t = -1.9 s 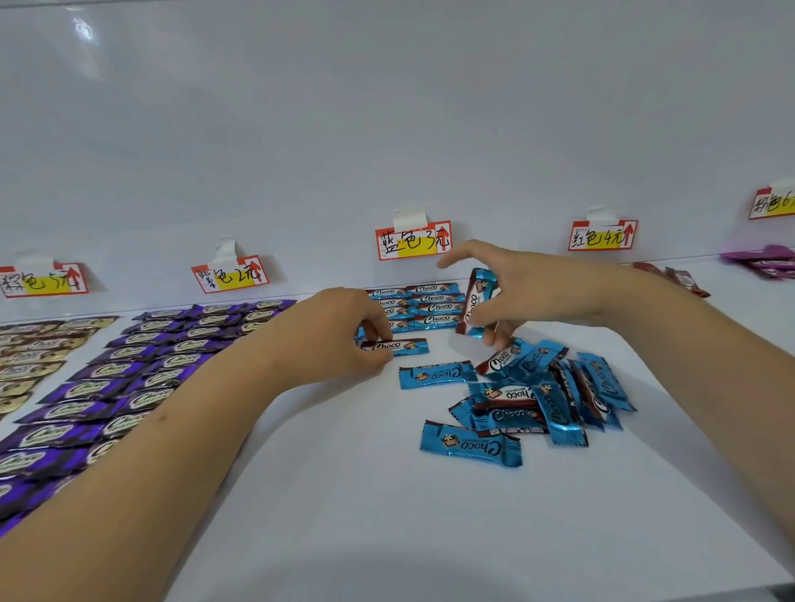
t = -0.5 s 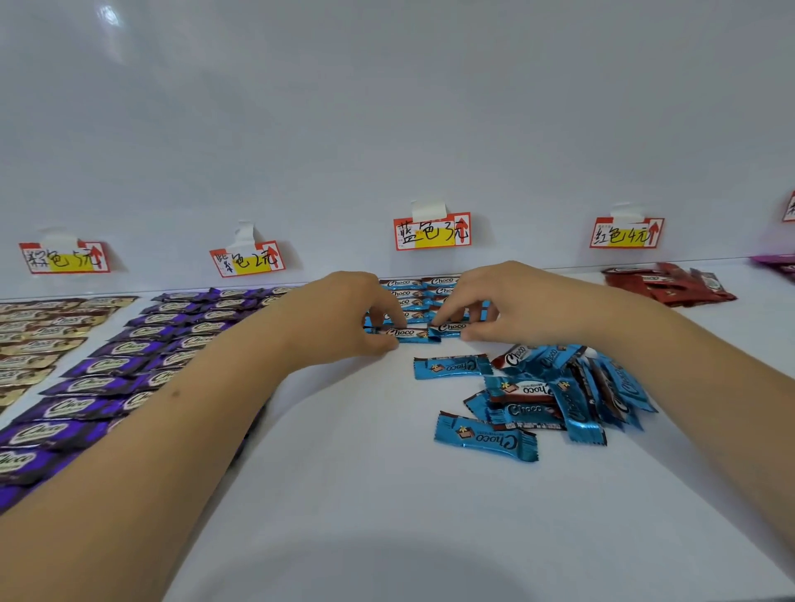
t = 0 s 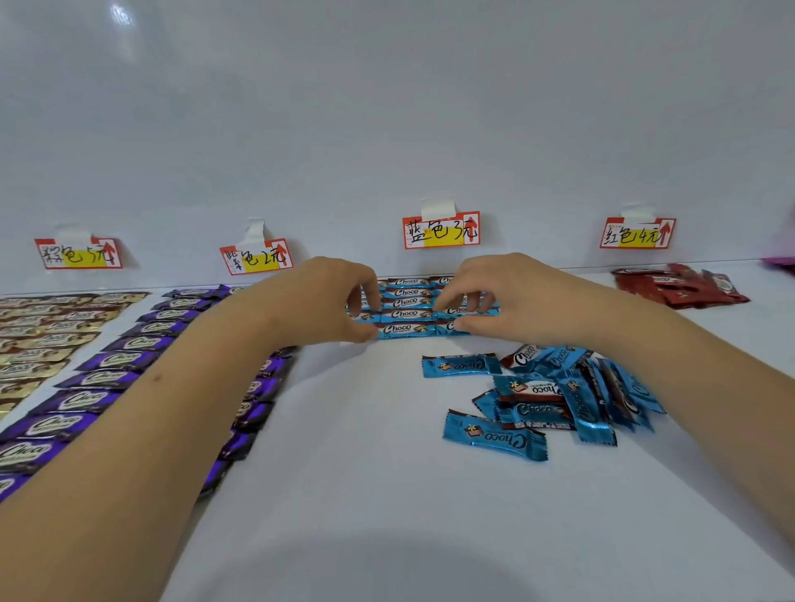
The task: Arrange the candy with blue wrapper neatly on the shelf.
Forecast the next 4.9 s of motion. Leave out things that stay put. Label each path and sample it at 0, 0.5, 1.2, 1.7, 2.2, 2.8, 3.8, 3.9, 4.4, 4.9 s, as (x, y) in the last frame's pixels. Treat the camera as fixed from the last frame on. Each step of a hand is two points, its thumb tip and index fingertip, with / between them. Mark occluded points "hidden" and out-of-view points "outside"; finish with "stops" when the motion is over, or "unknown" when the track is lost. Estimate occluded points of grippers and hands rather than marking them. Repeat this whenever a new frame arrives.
blue Choco candy: (465, 328) (403, 330) stops
blue Choco candy: (461, 365) (461, 365) (427, 333) (413, 321) (362, 366) (391, 380) (338, 349) (336, 349) (339, 346) (347, 349)
blue Choco candy: (523, 356) (523, 356) (497, 325) (457, 325) (443, 358) (431, 360) (413, 346) (409, 347) (409, 344) (415, 343)
left hand: (382, 329)/(379, 309) (427, 330)/(416, 315) (430, 319)/(433, 326) (409, 323)/(423, 294) (376, 343)/(358, 324) (385, 383)/(406, 369) (338, 350)/(342, 341) (338, 350)/(341, 342) (350, 346)/(355, 331) (361, 337)/(373, 337)
right hand: (450, 323)/(430, 309) (470, 317)/(463, 315) (489, 332)/(478, 316) (450, 328)/(448, 323) (441, 364)/(434, 346) (429, 364)/(418, 346) (411, 350)/(398, 339) (406, 350)/(395, 339) (408, 346)/(395, 338) (433, 330)/(418, 320)

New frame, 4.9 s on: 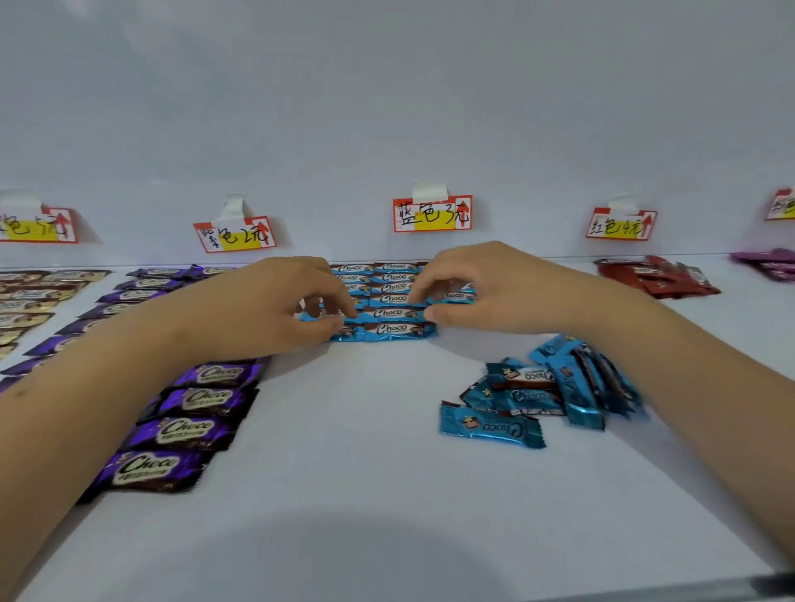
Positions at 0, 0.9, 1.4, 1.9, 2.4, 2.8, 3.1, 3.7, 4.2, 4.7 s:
blue Choco candy: (492, 425) (427, 391) (425, 391) (401, 371) (382, 337) (347, 364) (337, 359) (340, 356) (345, 358) (351, 359)
blue Choco candy: (523, 376) (498, 337) (471, 335) (453, 324) (457, 329) (450, 332) (456, 332) stops
left hand: (348, 322)/(360, 321) (394, 373)/(413, 365) (408, 395)/(414, 371) (397, 383)/(402, 364) (389, 327)/(391, 322) (356, 374)/(363, 349) (349, 365)/(347, 347) (365, 348)/(376, 321) (393, 349)/(408, 327) (498, 398)/(482, 366)
right hand: (423, 314)/(407, 304) (470, 296)/(466, 298) (474, 307)/(469, 304) (464, 313)/(460, 308) (454, 306)/(452, 307) (447, 335)/(442, 322) (450, 339)/(446, 322) (449, 323)/(447, 313) (478, 325)/(477, 318) (500, 403)/(505, 371)

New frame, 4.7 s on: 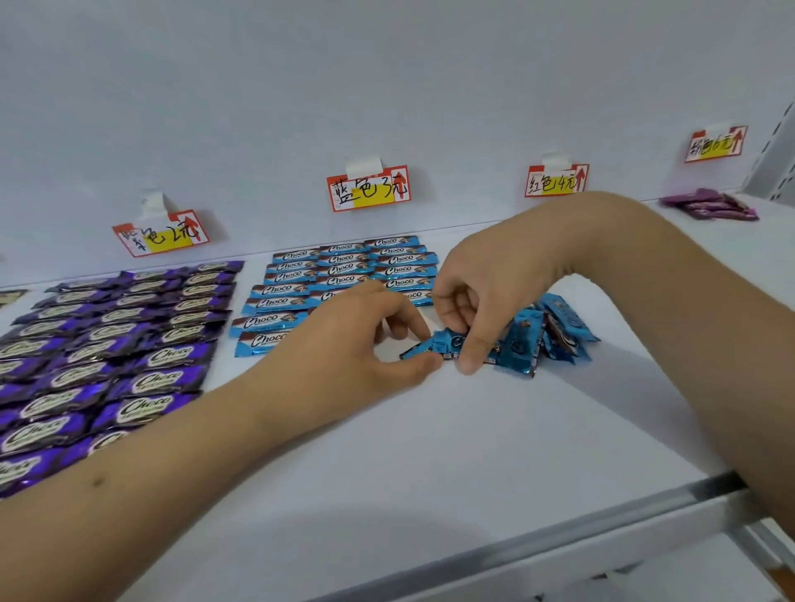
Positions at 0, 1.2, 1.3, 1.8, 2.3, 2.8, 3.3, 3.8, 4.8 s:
blue Choco candy: (265, 343) (265, 343) (265, 343) (265, 343) (284, 333) (302, 323) (281, 341) (281, 341) hidden
blue Choco candy: (426, 348) (370, 313) (364, 287) (349, 281) (368, 312) (375, 337) (375, 337) (354, 339) (352, 326)
blue Choco candy: (478, 353) (421, 300) (418, 300) (420, 303) (443, 260) (463, 283) (428, 297) (430, 331) (438, 320)
left hand: (449, 362)/(434, 334) (362, 309)/(369, 299) (358, 279)/(364, 274) (361, 266)/(377, 279) (368, 311)/(382, 307) (336, 334)/(342, 320) (310, 345)/(311, 323) (294, 345)/(296, 320) (344, 330)/(357, 308)
right hand: (454, 367)/(458, 336) (421, 273)/(415, 278) (420, 275)/(415, 283) (420, 305)/(416, 299) (430, 262)/(415, 277) (442, 279)/(419, 298) (433, 290)/(425, 295) (361, 351)/(353, 330) (443, 330)/(430, 311)

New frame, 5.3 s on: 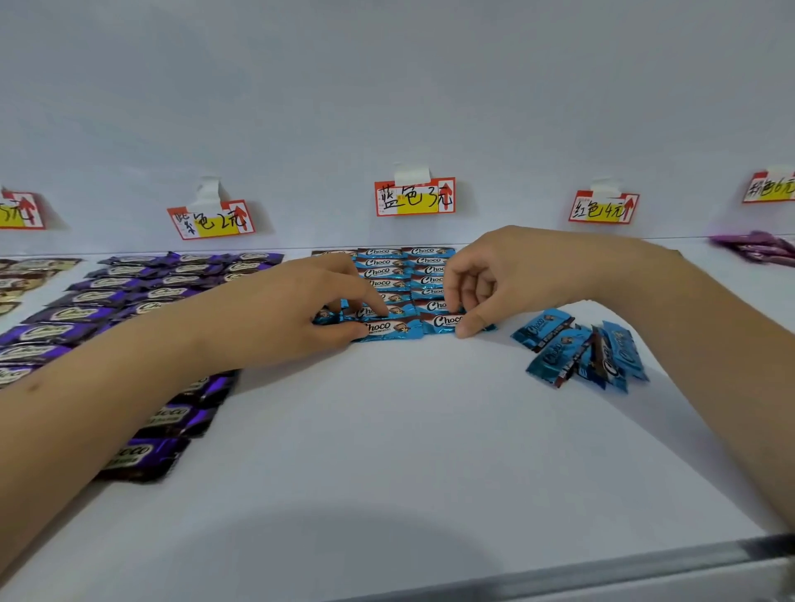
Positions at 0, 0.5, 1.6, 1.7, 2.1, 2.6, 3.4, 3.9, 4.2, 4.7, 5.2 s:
blue Choco candy: (559, 355) (559, 355) (547, 330) (505, 351) (413, 388) (353, 398) (295, 366) (292, 360) (316, 353) hidden hidden
blue Choco candy: hidden (589, 351) (589, 351) (588, 346) (618, 336) (468, 377) (381, 351) (371, 352) (387, 356) stops
left hand: (371, 328)/(394, 314) (445, 325)/(454, 314) (544, 340)/(566, 316) (499, 353)/(523, 333) (406, 385)/(428, 372) (352, 416)/(373, 376) (296, 401)/(318, 349) (312, 396)/(322, 344) (305, 354)/(309, 317) (306, 356)/(311, 320) (312, 366)/(335, 323)
right hand: (449, 334)/(448, 311) (529, 267)/(524, 265) (635, 304)/(634, 298) (608, 357)/(596, 331) (630, 328)/(605, 313) (480, 382)/(455, 373) (408, 402)/(381, 361) (399, 413)/(383, 340) (416, 375)/(429, 297) (417, 373)/(438, 302) (436, 350)/(440, 301)

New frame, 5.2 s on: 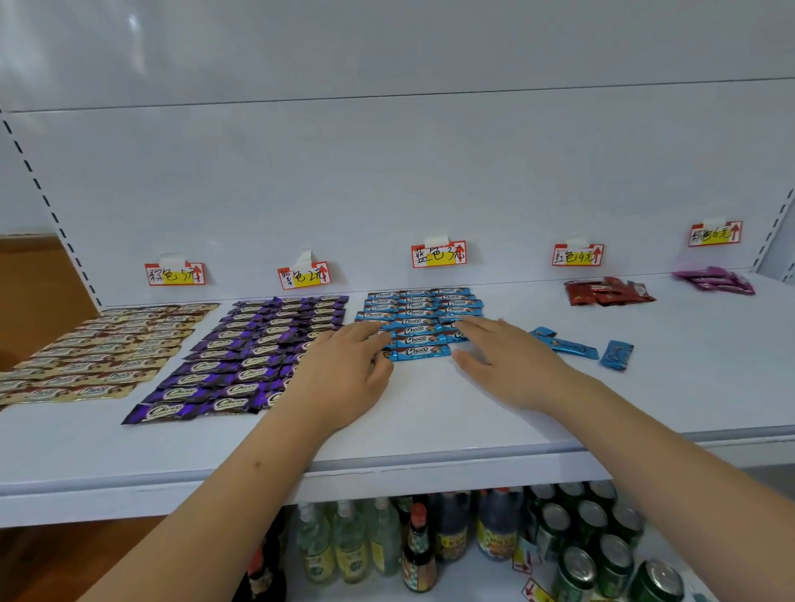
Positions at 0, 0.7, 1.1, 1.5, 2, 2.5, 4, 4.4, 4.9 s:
blue Choco candy: (539, 353) (539, 353) (539, 353) (539, 353) (539, 353) (539, 353) (539, 353) (545, 355) (490, 369)
blue Choco candy: (571, 348) (571, 348) (571, 348) (571, 348) (571, 348) (571, 348) (573, 346) (592, 330) (585, 339)
left hand: (384, 350)/(390, 335) (385, 350)/(391, 332) (382, 347)/(385, 328) (386, 331)/(378, 343) (386, 318)/(377, 330) (408, 327)/(414, 308) (519, 351)/(512, 328) (547, 356)/(545, 340) (481, 361)/(499, 356)
right hand: (453, 347)/(456, 320) (447, 329)/(456, 336) (449, 332)/(454, 317) (450, 331)/(454, 314) (450, 330)/(455, 312) (453, 333)/(453, 312) (583, 356)/(578, 336) (594, 334)/(589, 339) (583, 332)/(571, 331)

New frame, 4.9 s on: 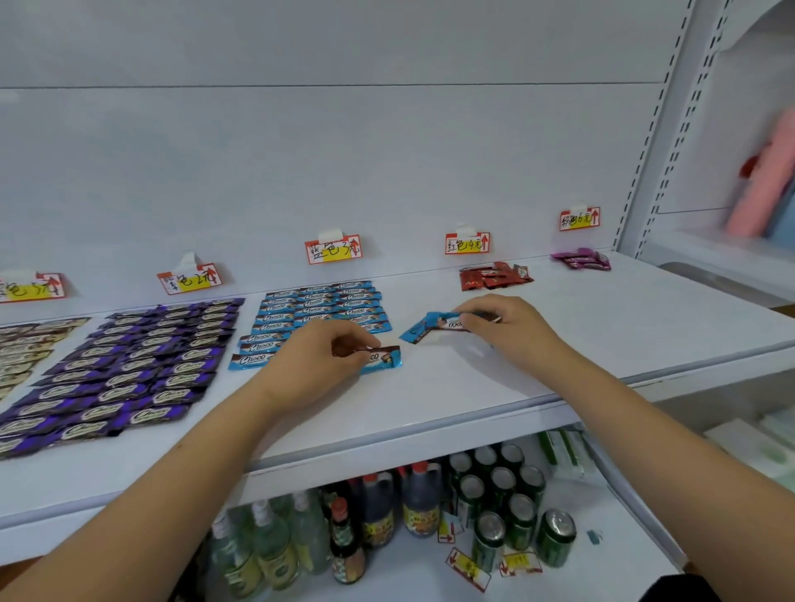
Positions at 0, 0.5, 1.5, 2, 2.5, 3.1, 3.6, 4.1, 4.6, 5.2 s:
blue Choco candy: (376, 359) (319, 386) (301, 376) (301, 376) (298, 381) (297, 380) (257, 376) (268, 372) (268, 372) hidden
blue Choco candy: (462, 321) (384, 351) (372, 343) stops
blue Choco candy: (420, 329) hidden hidden hidden (430, 343) (380, 370) (320, 365) stops
left hand: (368, 352)/(383, 346) (301, 391)/(331, 380) (296, 367)/(314, 350) (293, 367)/(311, 346) (289, 392)/(316, 370) (281, 383)/(311, 372) (238, 397)/(263, 373) (234, 358)/(248, 343) (263, 347)/(270, 346) (270, 357)/(284, 357)
right hand: (461, 315)/(450, 315) (405, 333)/(386, 308) (375, 349)/(369, 336) (385, 336)/(380, 314) (434, 341)/(422, 341) (387, 378)/(370, 368) (331, 387)/(322, 361) (324, 386)/(318, 336) (325, 386)/(325, 341) (499, 338)/(522, 331)

